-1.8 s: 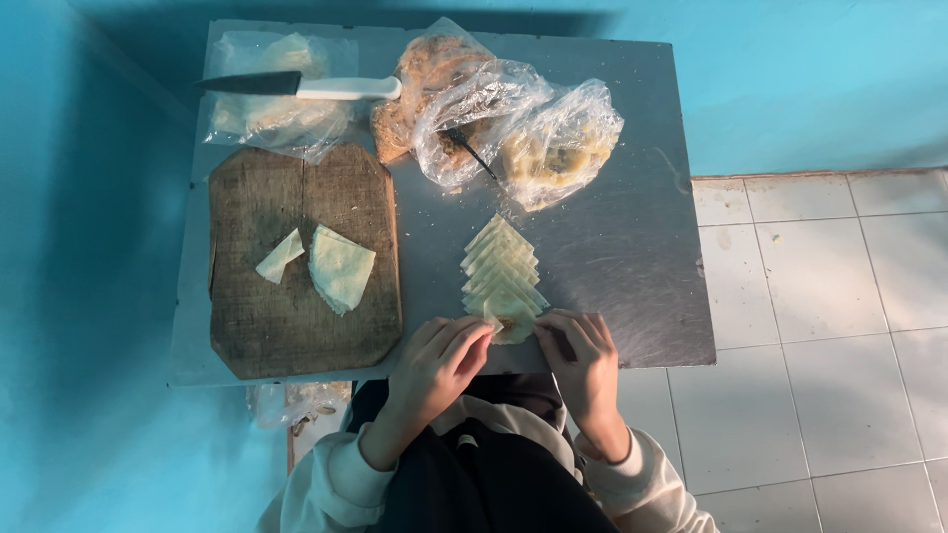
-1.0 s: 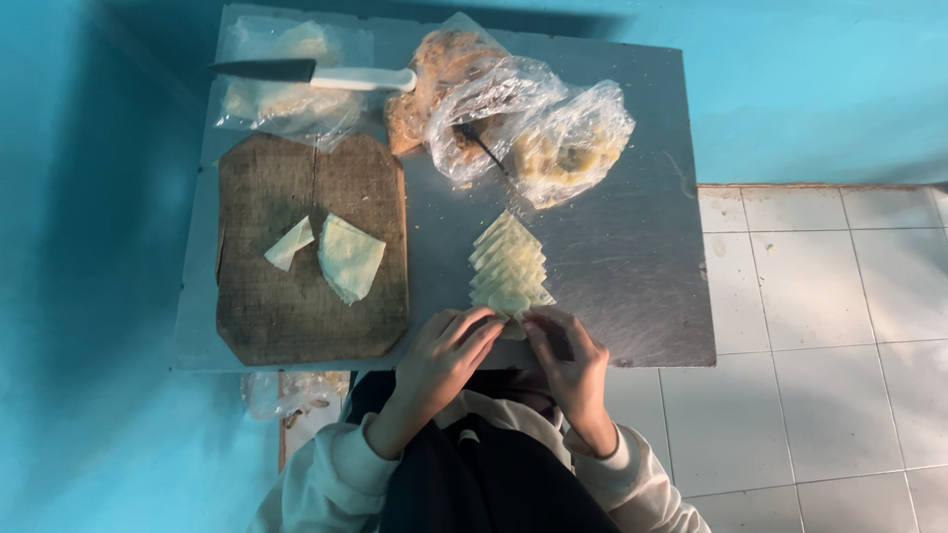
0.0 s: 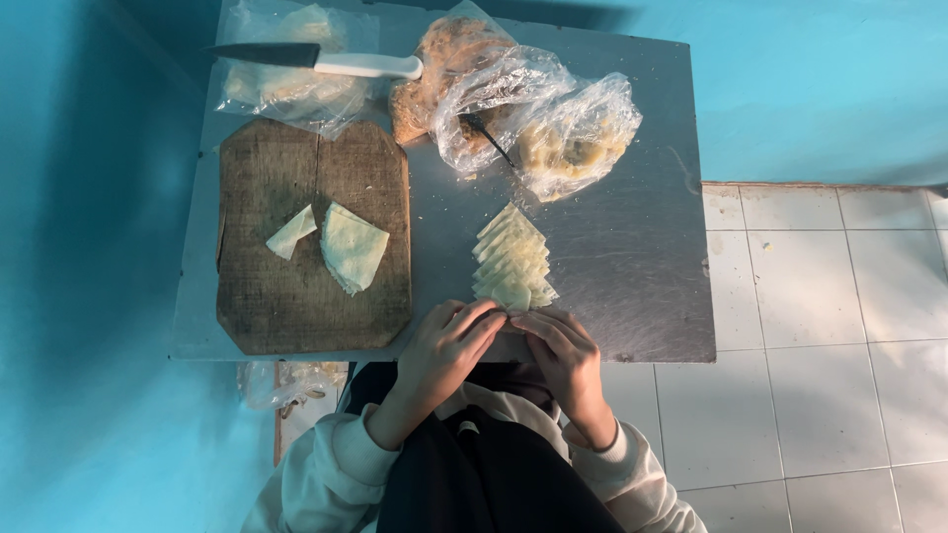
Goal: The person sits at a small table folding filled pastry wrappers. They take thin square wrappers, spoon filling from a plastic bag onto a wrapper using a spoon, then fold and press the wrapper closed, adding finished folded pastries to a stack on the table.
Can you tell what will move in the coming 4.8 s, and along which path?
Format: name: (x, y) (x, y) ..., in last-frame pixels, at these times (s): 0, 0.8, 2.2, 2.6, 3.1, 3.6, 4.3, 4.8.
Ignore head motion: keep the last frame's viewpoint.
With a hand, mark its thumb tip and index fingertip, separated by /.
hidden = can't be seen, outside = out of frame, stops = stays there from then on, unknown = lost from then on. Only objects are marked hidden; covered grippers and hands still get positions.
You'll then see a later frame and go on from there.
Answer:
left hand: (495, 330)/(501, 312) (489, 337)/(501, 312) (504, 319)/(496, 312) (502, 316)/(498, 307) (504, 317)/(503, 291) (495, 323)/(500, 309) (480, 330)/(496, 308) (497, 321)/(492, 310)

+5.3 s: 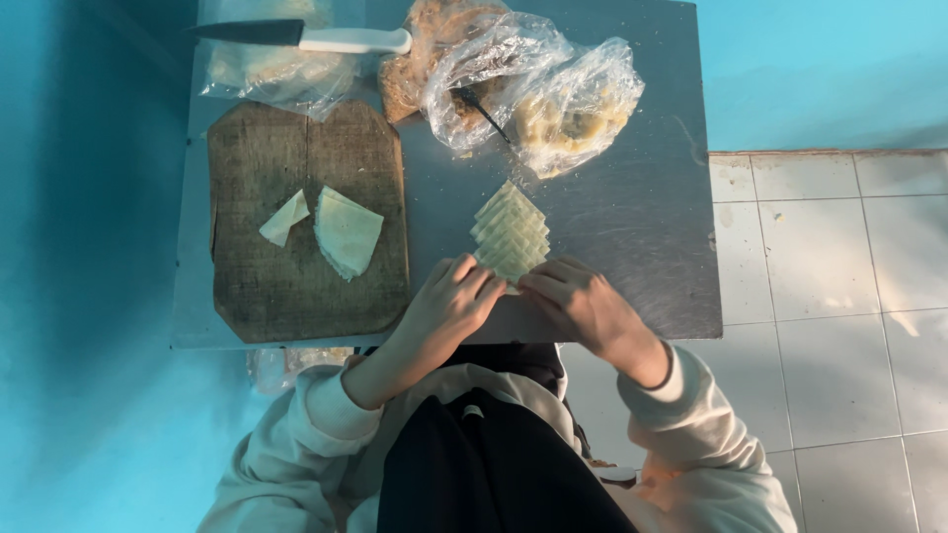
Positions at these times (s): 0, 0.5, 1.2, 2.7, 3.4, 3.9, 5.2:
thin pale pastry wrapper: (511, 286) (517, 278) (513, 279) (511, 269) (511, 267) (509, 267) (510, 256)
left hand: (488, 296)/(499, 280) (487, 290)/(498, 281) (500, 289)/(498, 278) (507, 272)/(501, 263) (503, 279)/(502, 266) (503, 272)/(498, 261) (504, 262)/(501, 247)
right hand: (532, 300)/(524, 280) (529, 282)/(529, 268) (527, 295)/(525, 278) (525, 277)/(523, 262) (528, 285)/(519, 264) (525, 283)/(518, 262) (522, 273)/(525, 253)

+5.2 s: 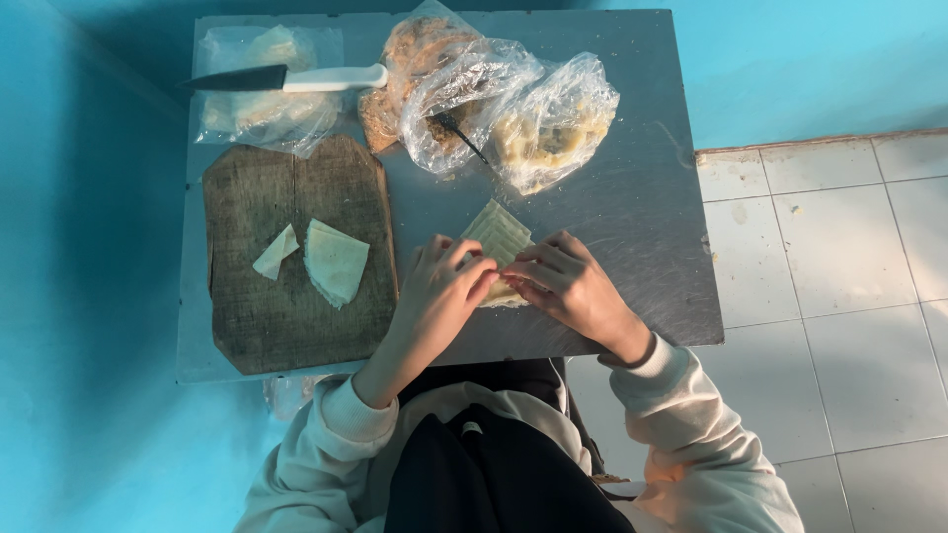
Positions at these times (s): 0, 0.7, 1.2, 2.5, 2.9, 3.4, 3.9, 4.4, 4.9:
small black spoon: (464, 138) (464, 138) (464, 138) (464, 138) (464, 138) (464, 138) (464, 138) (460, 102) (463, 109)
left hand: (494, 279)/(489, 265) (496, 273)/(492, 257) (487, 277)/(474, 264) (476, 282)/(483, 275) (460, 300)/(464, 296) (472, 300)/(475, 293) (393, 276)/(392, 261) (429, 277)/(428, 265) (429, 274)/(429, 262)
right hand: (513, 288)/(513, 269) (515, 279)/(512, 263) (515, 263)/(515, 247) (545, 275)/(536, 258) (598, 375)/(584, 369) (559, 343)/(547, 326) (511, 226)/(494, 191) (467, 119)/(460, 95) (475, 127)/(466, 102)

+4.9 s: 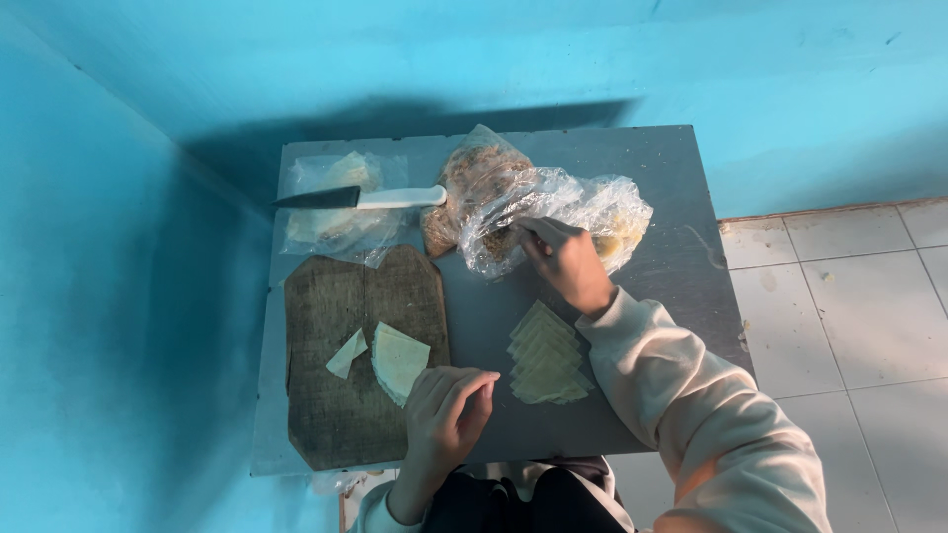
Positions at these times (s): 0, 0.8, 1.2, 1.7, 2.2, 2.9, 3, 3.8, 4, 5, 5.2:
small black spoon: (514, 224) (521, 220) (524, 221) (561, 296) (579, 372) (573, 377) (572, 378) (580, 374) (591, 345) (513, 255) (513, 255)
left hand: (489, 381)/(490, 373) (492, 384)/(494, 376) (493, 383)/(495, 375) (502, 395)/(504, 385) (522, 396)/(512, 389) (527, 398)/(528, 380) (525, 401)/(531, 381) (531, 398)/(529, 388) (528, 400)/(530, 387) (530, 401)/(532, 379) (530, 400)/(533, 380)
right hand: (524, 237)/(517, 217) (531, 222)/(525, 210) (543, 216)/(532, 213) (606, 291)/(589, 291) (615, 367)/(601, 365) (608, 384)/(595, 373) (608, 385)/(595, 374) (618, 368)/(601, 365) (630, 343)/(610, 339) (597, 386)/(596, 372) (583, 405)/(587, 386)

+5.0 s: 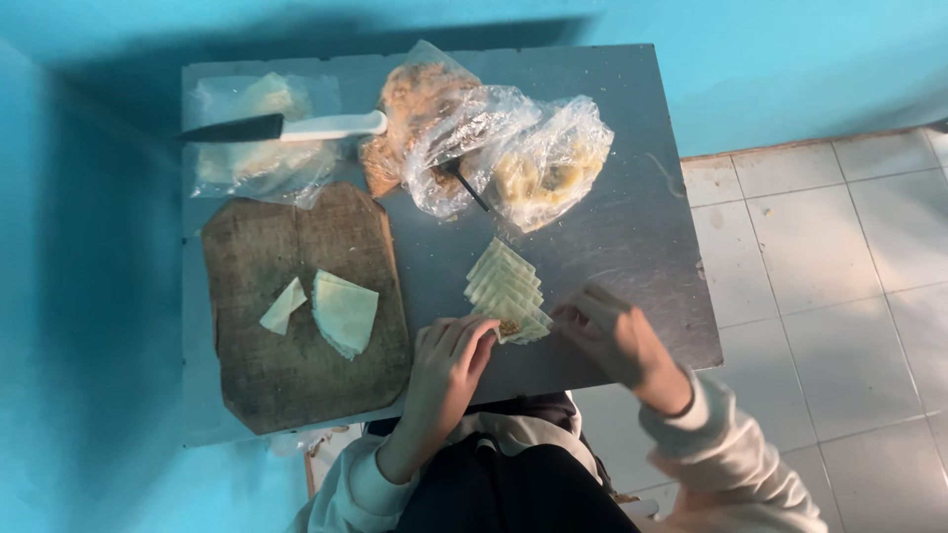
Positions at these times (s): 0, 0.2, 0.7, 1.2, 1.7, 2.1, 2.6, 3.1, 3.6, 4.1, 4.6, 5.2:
right hand: (561, 320)/(560, 306) (547, 341)/(551, 321) (540, 337)/(542, 321) (528, 340)/(539, 318) (528, 337)/(534, 322) (525, 343)/(522, 323) (527, 349)/(515, 328) (532, 349)/(513, 328) (528, 343)/(517, 325) (519, 331)/(515, 316) (516, 333)/(515, 315) (534, 342)/(522, 322)

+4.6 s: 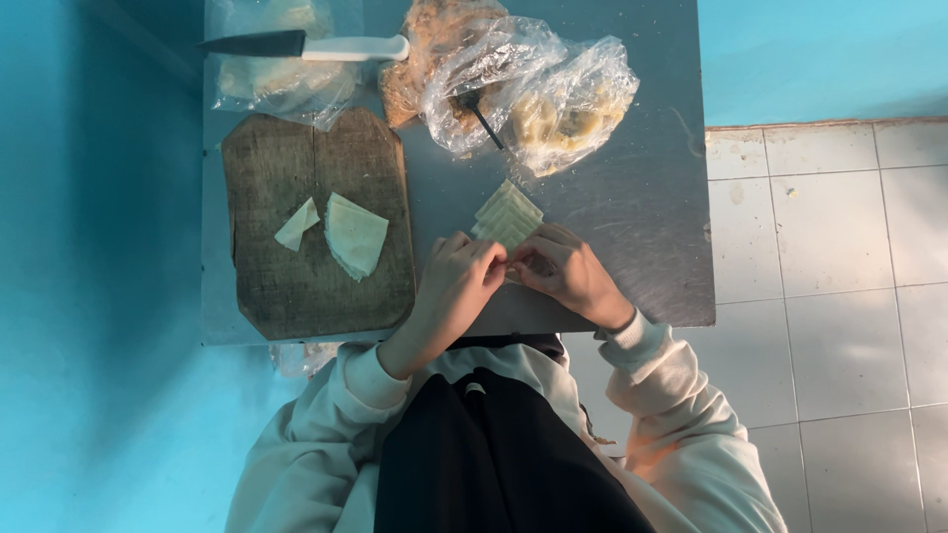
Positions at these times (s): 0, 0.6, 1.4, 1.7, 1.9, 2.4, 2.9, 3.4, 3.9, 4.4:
thin pale pastry wrapper: (507, 262) (513, 265) (516, 258) (513, 257) (514, 257) (515, 252) (515, 252) (515, 250) stops
left hand: (501, 266)/(499, 259) (501, 277)/(500, 267) (493, 271)/(507, 257) (501, 267)/(504, 257) (505, 266)/(503, 259) (506, 263)/(505, 250) (509, 258)/(502, 251) (510, 255)/(504, 246) (510, 251)/(506, 242) (508, 248)/(505, 234)
right hand: (517, 274)/(518, 257) (534, 284)/(524, 264) (539, 278)/(522, 257) (538, 272)/(522, 256) (538, 273)/(521, 255) (531, 266)/(524, 252) (527, 261)/(523, 246) (526, 264)/(523, 245) (525, 256)/(525, 239) (528, 254)/(523, 235)

